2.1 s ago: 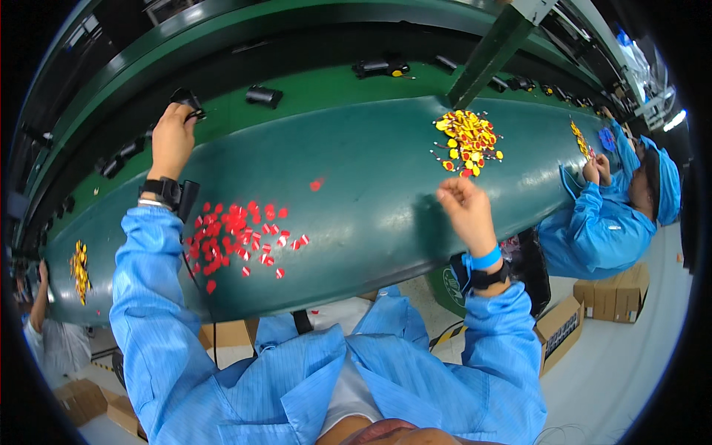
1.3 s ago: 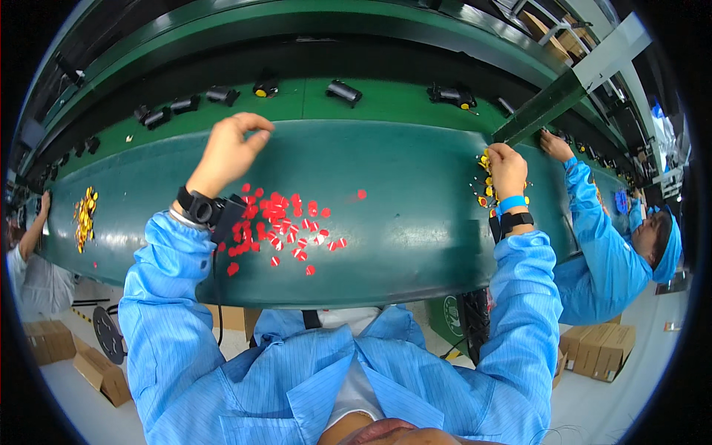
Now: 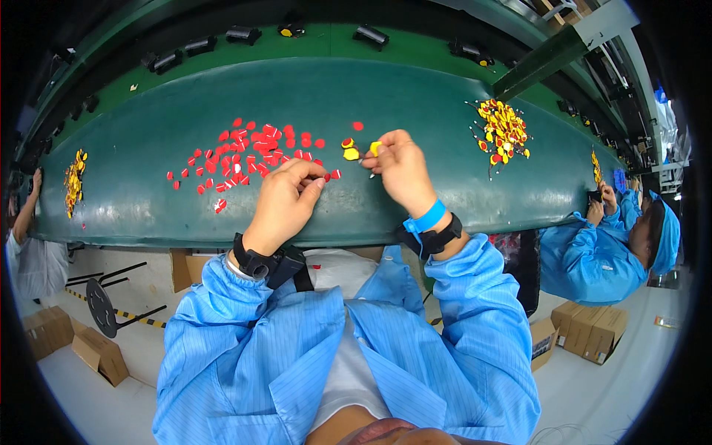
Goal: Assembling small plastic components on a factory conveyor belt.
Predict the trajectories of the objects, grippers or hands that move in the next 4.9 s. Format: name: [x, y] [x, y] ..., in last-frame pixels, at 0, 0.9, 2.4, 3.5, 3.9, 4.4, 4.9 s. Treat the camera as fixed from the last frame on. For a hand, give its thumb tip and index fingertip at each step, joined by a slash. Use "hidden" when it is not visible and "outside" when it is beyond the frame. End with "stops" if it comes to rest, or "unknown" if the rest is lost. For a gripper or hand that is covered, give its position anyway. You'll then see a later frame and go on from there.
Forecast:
black plastic housing: [167, 61] [167, 61] [167, 61] [167, 61] [167, 61] [167, 61] [265, 20]
yellow wired disc: [376, 148] [356, 186] [383, 195] [414, 184] stops
tangled yellow wired discs: [349, 149] [457, 133] stops
left hand: [319, 181]/[321, 172] [352, 189]/[354, 179] [327, 174]/[329, 173] [264, 46]/[267, 55] [256, 42]/[262, 48] [259, 48]/[262, 51] [253, 26]/[253, 36]
right hand: [383, 144]/[381, 143] [374, 175]/[363, 187] [392, 196]/[386, 201] [425, 188]/[423, 191] stops

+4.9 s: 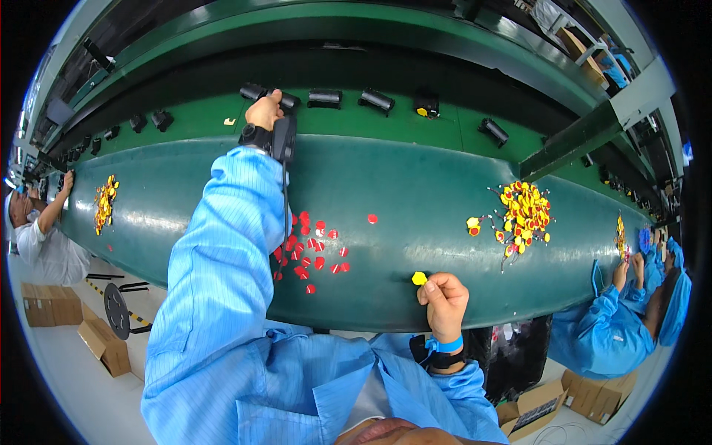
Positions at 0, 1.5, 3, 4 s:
black plastic housing: [283, 100] [378, 300] [277, 131] [292, 92]
yellow wired disc: [419, 278] [364, 322] [273, 140] [290, 95]
left hand: [280, 89]/[279, 100] [379, 310]/[371, 302] [283, 133]/[280, 130] [285, 96]/[290, 94]
right hand: [429, 282]/[428, 285] [398, 303]/[397, 307] [484, 224]/[489, 216] [485, 227]/[487, 223]

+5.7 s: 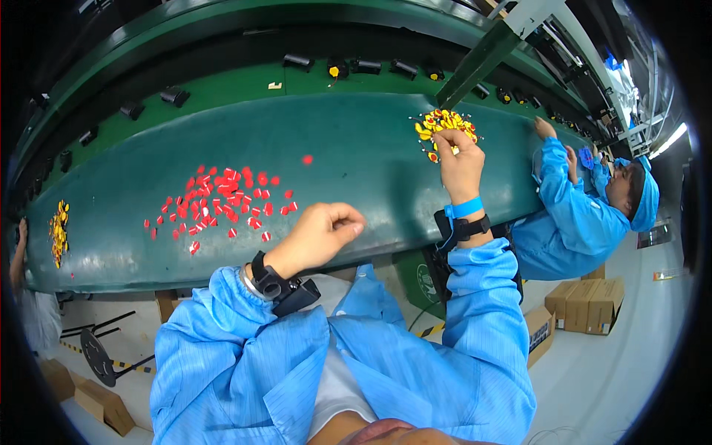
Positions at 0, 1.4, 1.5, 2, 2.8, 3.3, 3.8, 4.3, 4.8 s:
yellow wired disc: hidden [322, 222] [322, 219] [319, 227] [375, 198] [367, 167] [346, 174] [349, 223] [338, 225]
black plastic housing: [131, 110] [131, 110] [131, 110] [131, 110] [131, 110] [182, 91] [292, 147] [345, 218] [336, 217]
left hand: [359, 229]/[362, 225] [325, 223]/[327, 213] [323, 223]/[324, 216] [316, 224]/[318, 226] [261, 214]/[258, 211] [170, 86]/[171, 94] [294, 176]/[295, 162] [339, 240]/[335, 232] [336, 242]/[329, 234]
right hand: [435, 141]/[435, 142] [345, 221]/[342, 234] [344, 219]/[342, 230] [337, 227]/[335, 231] [398, 208]/[398, 213] [396, 190]/[393, 199] [374, 194]/[373, 200] [363, 231]/[361, 235] [352, 234]/[354, 242]

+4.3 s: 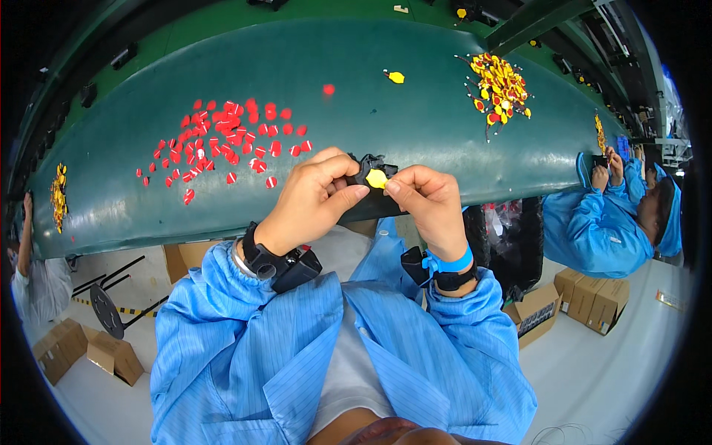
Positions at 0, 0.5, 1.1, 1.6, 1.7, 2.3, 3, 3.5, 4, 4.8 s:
yellow wired disc: [376, 178] [360, 178] [353, 170] hidden hidden hidden outside stops
black plastic housing: [372, 170] [355, 166] [350, 158] [351, 158] [352, 158] outside outside stops
yellow wired disc: [396, 77] [396, 77] [396, 77] [396, 77] [396, 77] [388, 73] [372, 65] [351, 153] [358, 166] [393, 152]
left hand: [360, 191]/[355, 181] [356, 194]/[347, 184] [360, 186]/[338, 188] [361, 174]/[340, 188] [362, 171]/[343, 185] [215, 6]/outside [295, 54]/[297, 62] [333, 144]/[345, 158] [348, 172]/[353, 177] [245, 102]/[243, 102]
right hand: [390, 185]/[388, 188] [377, 186]/[378, 196] [373, 182]/[375, 191] [368, 183]/[373, 194] [369, 180]/[374, 191] [390, 81]/[397, 75] [401, 66]/[396, 58] [372, 170]/[373, 165] [363, 181]/[354, 182] [408, 161]/[401, 173]

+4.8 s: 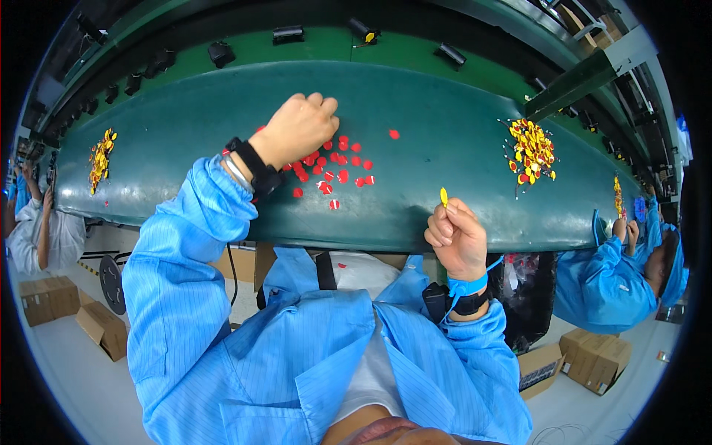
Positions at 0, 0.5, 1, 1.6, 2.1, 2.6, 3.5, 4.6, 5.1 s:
yellow wired disc: [444, 197] [457, 198] [462, 196] [450, 191] [451, 193] [451, 200] [439, 215] [412, 220] [408, 221]
black plastic housing: hidden hidden hidden [181, 45] [181, 45] [199, 35] [429, 200] [415, 210] [412, 211]
left hand: [319, 129]/[318, 129] [300, 123]/[297, 120] [218, 119]/[214, 121] [197, 130]/[200, 127] [183, 81]/[188, 88] [201, 43]/[194, 50] [409, 226]/[416, 198] [399, 232]/[398, 221] [406, 229]/[402, 224]
right hand: [452, 206]/[447, 215] [464, 207]/[458, 217] [467, 205]/[461, 211] [458, 199]/[456, 198] [459, 199]/[459, 202] [459, 206]/[459, 210] [448, 219]/[443, 219] [421, 229]/[419, 229] [415, 232]/[414, 232]

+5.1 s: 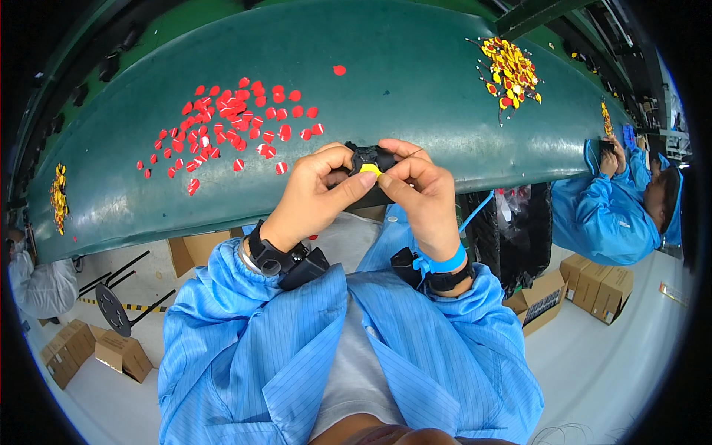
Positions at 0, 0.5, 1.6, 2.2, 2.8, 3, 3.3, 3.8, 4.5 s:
yellow wired disc: [370, 170] hidden [322, 138] outside outside stops
black plastic housing: [370, 158] [374, 164] [320, 116] outside outside stops
yellow wired disc: hidden hidden hidden hidden [480, 31] [441, 56] [375, 146] [372, 156] [394, 170]
left hand: [372, 179]/[366, 174] [364, 173]/[362, 179] [315, 148]/[314, 139] [201, 11]/outside [226, 62]/[239, 52] [330, 106]/[340, 97] [365, 141]/[370, 133] [353, 172]/[350, 158] [276, 119]/[275, 116]
right hand: [384, 180]/[383, 180] [376, 186]/[380, 186] [398, 171]/[405, 155] [503, 91]/[505, 87] [488, 27]/[487, 30] [468, 46]/[464, 41] [409, 141]/[407, 133] [386, 165]/[380, 178] [402, 177]/[398, 181]

